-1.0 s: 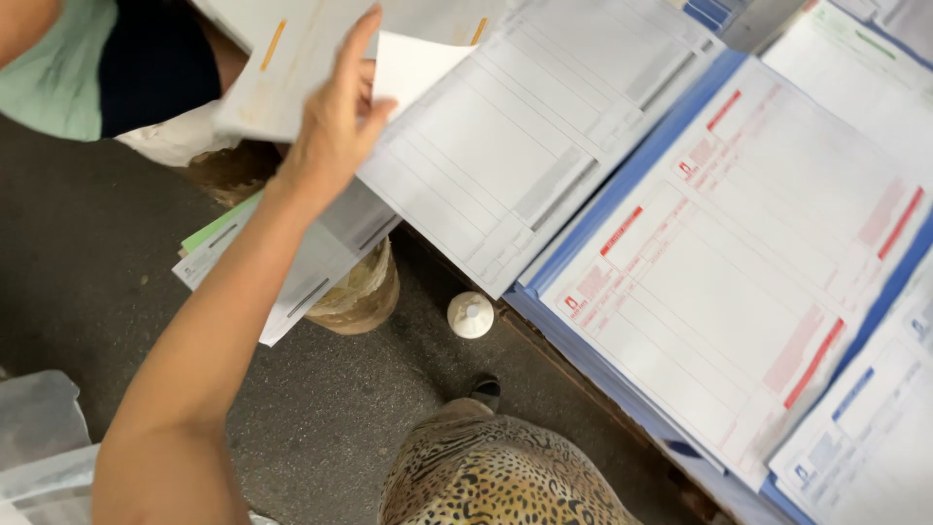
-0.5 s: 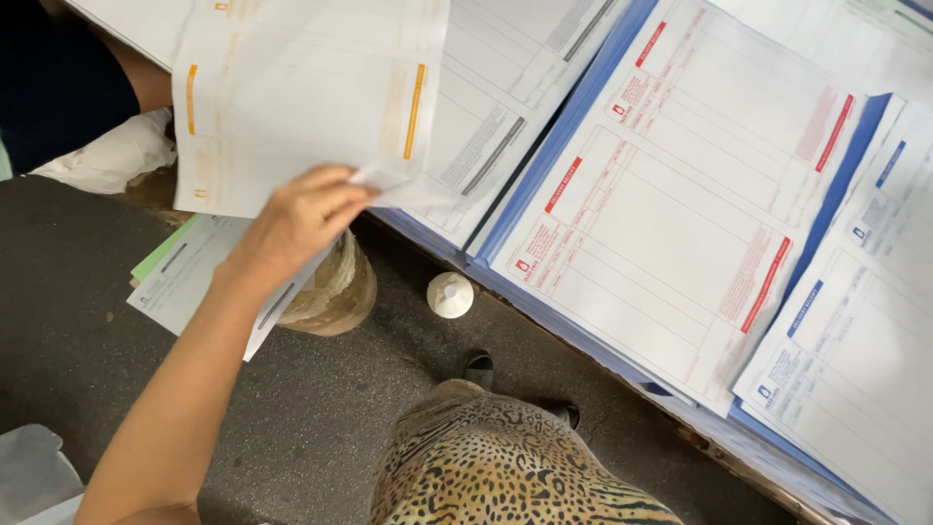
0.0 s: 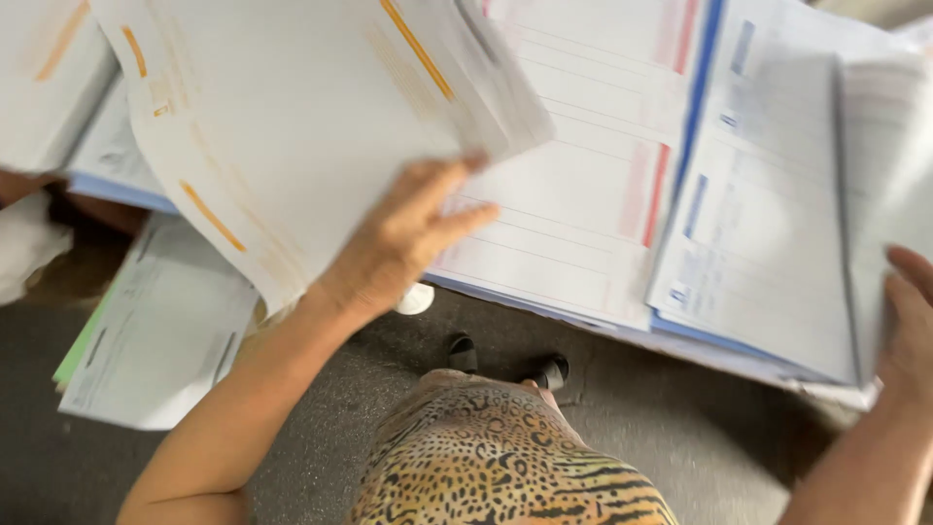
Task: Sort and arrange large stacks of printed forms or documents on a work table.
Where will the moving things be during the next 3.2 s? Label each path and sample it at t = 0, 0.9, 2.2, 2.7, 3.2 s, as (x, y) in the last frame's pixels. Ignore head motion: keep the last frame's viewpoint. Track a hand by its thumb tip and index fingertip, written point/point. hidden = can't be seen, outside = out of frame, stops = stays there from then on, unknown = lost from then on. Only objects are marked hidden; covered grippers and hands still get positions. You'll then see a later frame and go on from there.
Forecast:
set of forms with orange-printed top sheet: (321, 131) (543, 128) (853, 238) (801, 268) hidden
bundle of collated forms: (889, 190) hidden outside outside outside
left hand: (469, 216)/(483, 192) (492, 186)/(475, 171) (899, 393)/(914, 389) outside/(908, 366) outside

